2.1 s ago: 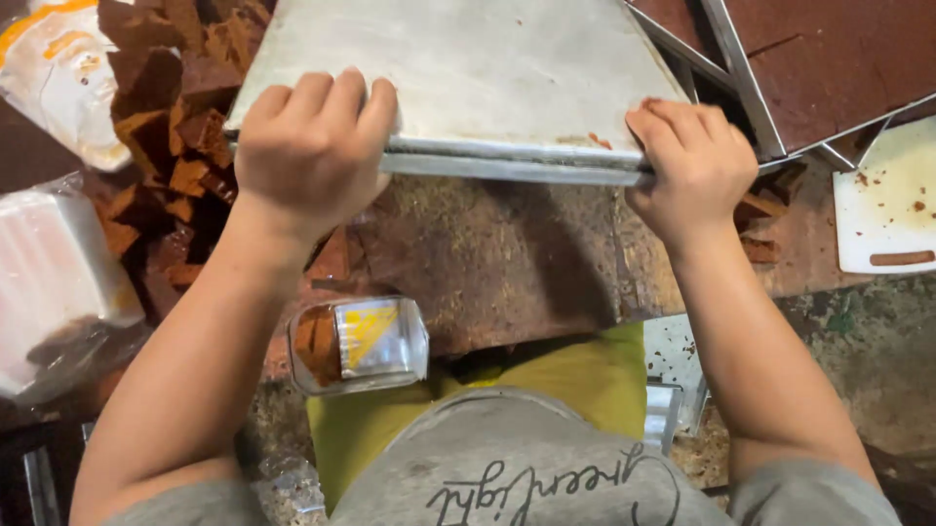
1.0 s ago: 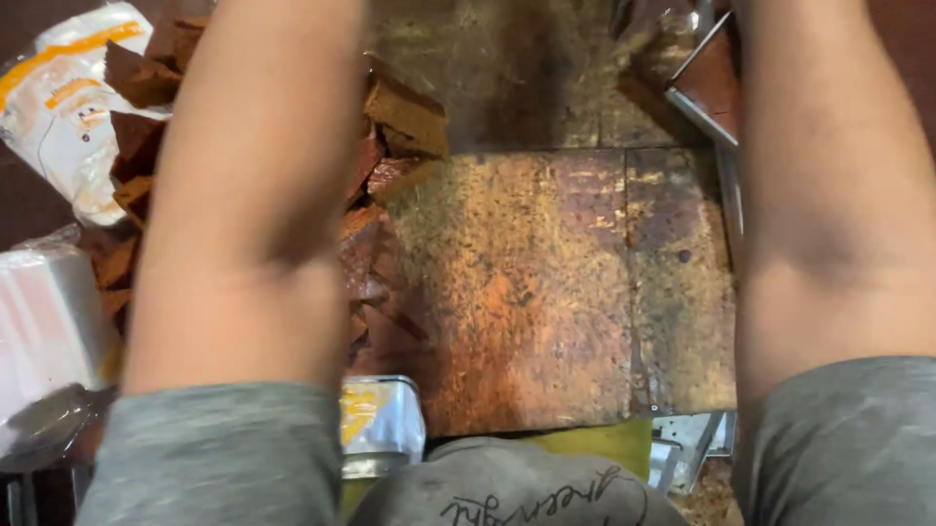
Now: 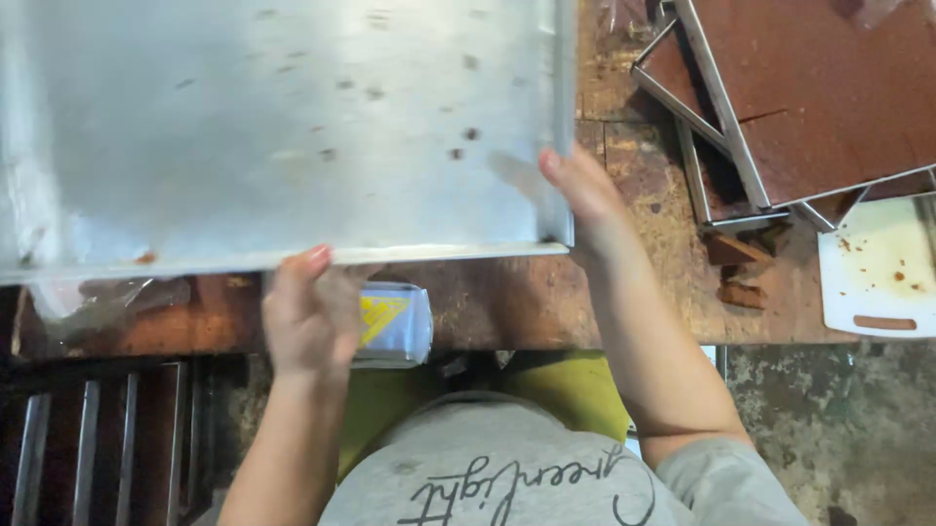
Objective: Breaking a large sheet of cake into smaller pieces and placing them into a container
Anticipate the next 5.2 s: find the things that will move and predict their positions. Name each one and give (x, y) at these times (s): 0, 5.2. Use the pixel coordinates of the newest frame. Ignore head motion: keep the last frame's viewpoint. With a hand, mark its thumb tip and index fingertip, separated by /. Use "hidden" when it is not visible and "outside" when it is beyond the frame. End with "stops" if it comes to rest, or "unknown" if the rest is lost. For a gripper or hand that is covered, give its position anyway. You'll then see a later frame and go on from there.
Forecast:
left hand: (321, 263)/(325, 241) (249, 237)/(274, 250)
right hand: (536, 150)/(532, 126) (791, 280)/(913, 262)

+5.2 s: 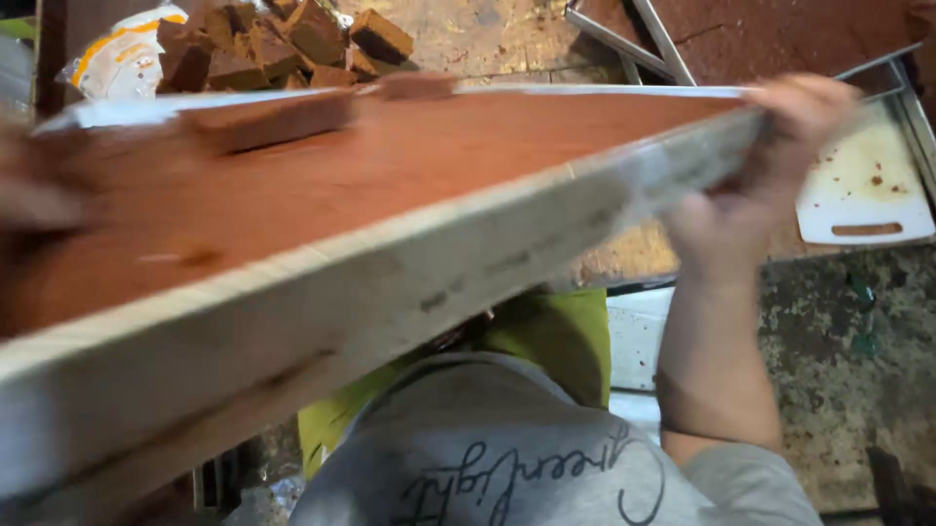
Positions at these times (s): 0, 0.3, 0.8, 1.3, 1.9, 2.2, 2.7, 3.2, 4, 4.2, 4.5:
metal tray of scored chocolate cake: (395, 219) (591, 240) (523, 204) (511, 206) (486, 183) stops
triangular cake piece: (271, 120) (477, 213) (464, 229) (464, 229) (505, 294) (547, 295) (456, 271) (432, 270) (430, 275) hidden hidden
clear plastic wrapper: hidden hidden hidden hidden hidden (383, 292) (395, 295) (393, 264) (419, 260) (456, 157) hidden
left hand: (67, 137)/(121, 165) (428, 303)/(402, 291) (392, 428)/(376, 442) (345, 386)/(325, 390) (411, 300)/(404, 295) (387, 289)/(374, 288) (405, 297)/(403, 292) (391, 279)/(405, 255) (443, 326)/(464, 300) (413, 294)/(393, 269) (395, 292)/(397, 296)
right hand: (663, 153)/(742, 97) (706, 317)/(763, 269) (555, 339)/(570, 319) (495, 351)/(518, 342) (488, 298)/(499, 271) (535, 285)/(546, 281) (466, 270)/(466, 247) (453, 289)/(436, 267) (461, 275)/(459, 237) (490, 232)/(488, 172) (432, 353)/(435, 337)

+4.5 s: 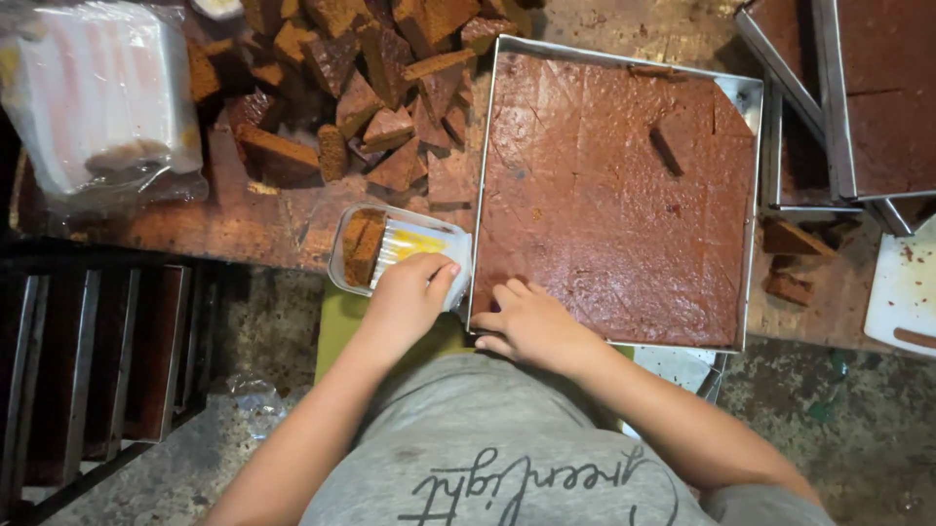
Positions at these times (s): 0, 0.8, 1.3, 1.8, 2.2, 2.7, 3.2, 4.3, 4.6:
triangular cake piece: (490, 307) (580, 257) (520, 256) (504, 278) (529, 278) hidden hidden hidden hidden
clear plastic wrapper: hidden (450, 276) (437, 213) (487, 230) (475, 212) (633, 100) hidden hidden hidden
left hand: (455, 269)/(453, 273) (462, 268)/(467, 257) (460, 257)/(479, 238) (471, 261)/(497, 233) (484, 261)/(512, 235) (466, 284)/(465, 253) (458, 267)/(460, 261) (454, 298)/(455, 293) (424, 280)/(428, 272)
right hand: (477, 343)/(480, 326) (561, 257)/(574, 240) (542, 288)/(518, 269) (537, 289)/(507, 276) (571, 300)/(559, 293) (632, 218)/(707, 161) (530, 258)/(525, 233) (569, 358)/(581, 353) (489, 301)/(493, 234)

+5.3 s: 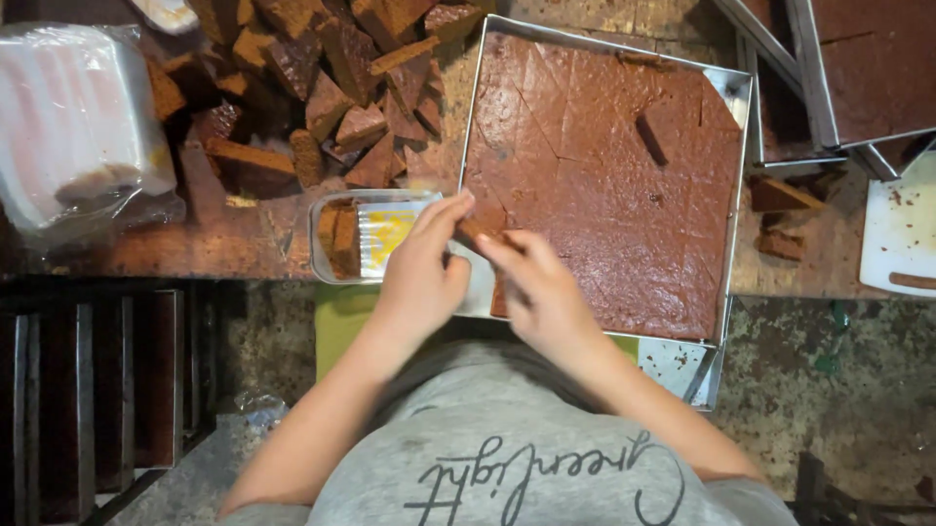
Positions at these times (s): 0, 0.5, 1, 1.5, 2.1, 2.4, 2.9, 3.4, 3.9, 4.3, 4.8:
triangular cake piece: hidden hidden hidden hidden hidden (481, 181) (525, 216) (481, 251) hidden hidden hidden
triangular cake piece: hidden hidden hidden hidden hidden hidden (475, 176) (475, 176) (475, 176) (486, 220) (444, 235)
clear plastic wrapper: hidden hidden (432, 250) (456, 243) (550, 111) hidden hidden hidden hidden hidden hidden
left hand: (453, 256)/(472, 201) (455, 256)/(450, 257) (439, 244)/(437, 234) (450, 254)/(460, 228) (455, 258)/(443, 229) (450, 259)/(450, 261) (427, 271)/(440, 250) (459, 265)/(481, 213) (454, 271)/(446, 270) (426, 261)/(450, 234) (491, 293)/(509, 262)
right hand: (508, 280)/(480, 246) (487, 207)/(490, 191) (500, 233)/(484, 199) (526, 256)/(512, 227) (567, 178)/(581, 108) (478, 202)/(471, 128) (530, 236)/(535, 187) (504, 289)/(473, 251) (468, 151)/(495, 132) (486, 231)/(501, 200) (477, 257)/(483, 268)

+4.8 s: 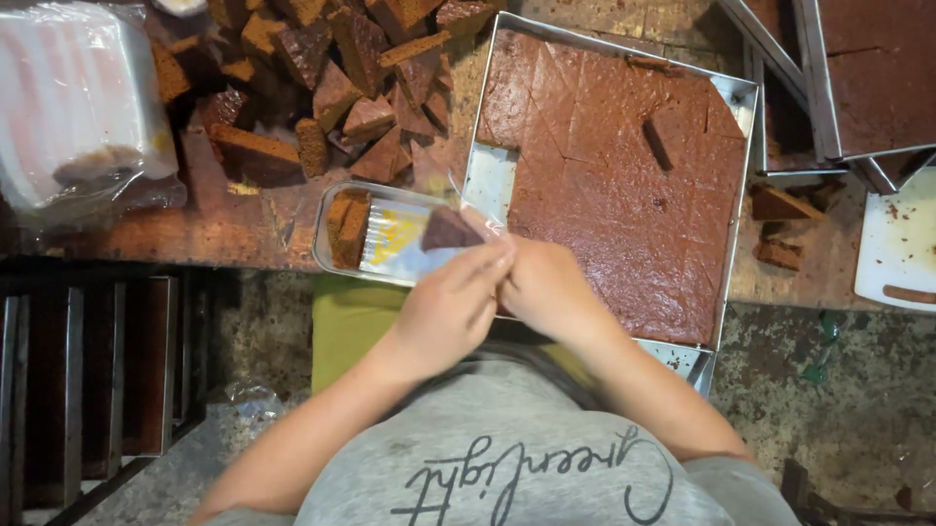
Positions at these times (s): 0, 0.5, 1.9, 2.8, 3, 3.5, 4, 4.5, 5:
triangular cake piece: hidden hidden (568, 235) (555, 252) (555, 245) (514, 250) (491, 232) hidden hidden
triangular cake piece: hidden hidden (517, 244) (517, 244) (517, 244) (515, 243) (513, 241) (511, 240) (535, 234)
left hand: (495, 289)/(515, 259) (453, 257)/(452, 254) (456, 266)/(473, 203) (448, 273)/(453, 251) (452, 260)/(449, 254) (451, 267)/(477, 256) (502, 313)/(537, 279) (452, 265)/(448, 255) (429, 255)/(456, 243)
right hand: (483, 254)/(488, 265) (480, 218)/(513, 201) (490, 276)/(467, 242) (550, 275)/(546, 225) (553, 257)/(545, 226) (526, 270)/(521, 237) (528, 261)/(538, 234) (500, 260)/(494, 245) (541, 244)/(554, 223)

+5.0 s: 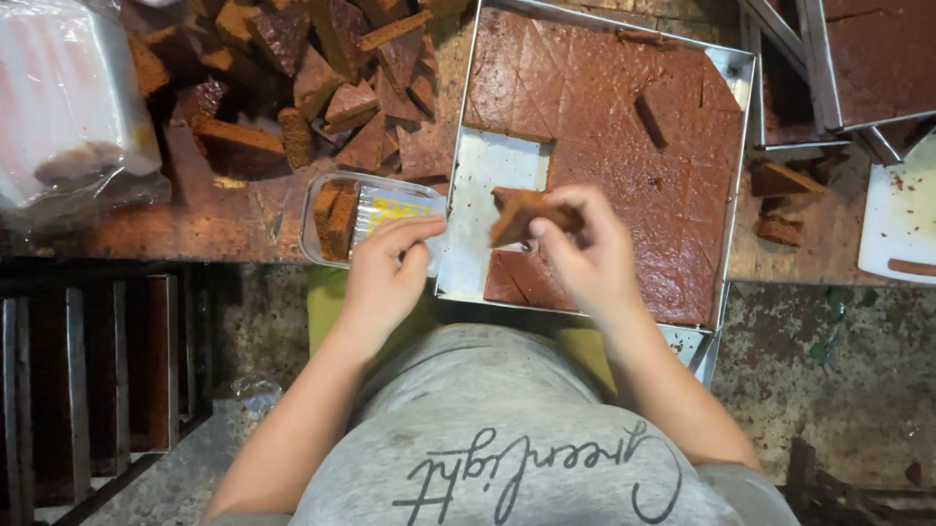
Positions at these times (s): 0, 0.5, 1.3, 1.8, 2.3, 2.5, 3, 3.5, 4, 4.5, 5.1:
triangular cake piece: (526, 218) (514, 249) hidden hidden hidden hidden hidden hidden hidden hidden hidden
triangular cake piece: hidden hidden (522, 269) (522, 269) (522, 269) (522, 269) (538, 245) (574, 232) (537, 256) hidden hidden
triangular cake piece: hidden hidden hidden hidden hidden hidden hidden hidden hidden (506, 217) (484, 206)
clear plastic wrapper: (427, 241) (396, 201) hidden hidden hidden hidden hidden hidden hidden hidden hidden
clear plastic wrapper: hidden hidden hidden hidden hidden hidden hidden hidden hidden (345, 154) (477, 218)
left hand: (421, 243)/(447, 229) (424, 249)/(448, 222) (440, 255)/(430, 227) (428, 247)/(433, 229) (477, 255)/(501, 238) (435, 251)/(447, 236) (413, 247)/(400, 219) (421, 247)/(422, 236) (486, 292)/(524, 246) (373, 229)/(369, 168) (488, 293)/(524, 271)
right hand: (533, 228)/(545, 206) (549, 277)/(529, 257) (607, 173)/(693, 113) (516, 213)/(520, 176) (544, 220)/(517, 202) (564, 226)/(545, 190) (542, 257)/(559, 224) (592, 234)/(621, 218) (517, 255)/(527, 239) (500, 231)/(522, 197) (520, 232)/(527, 207)

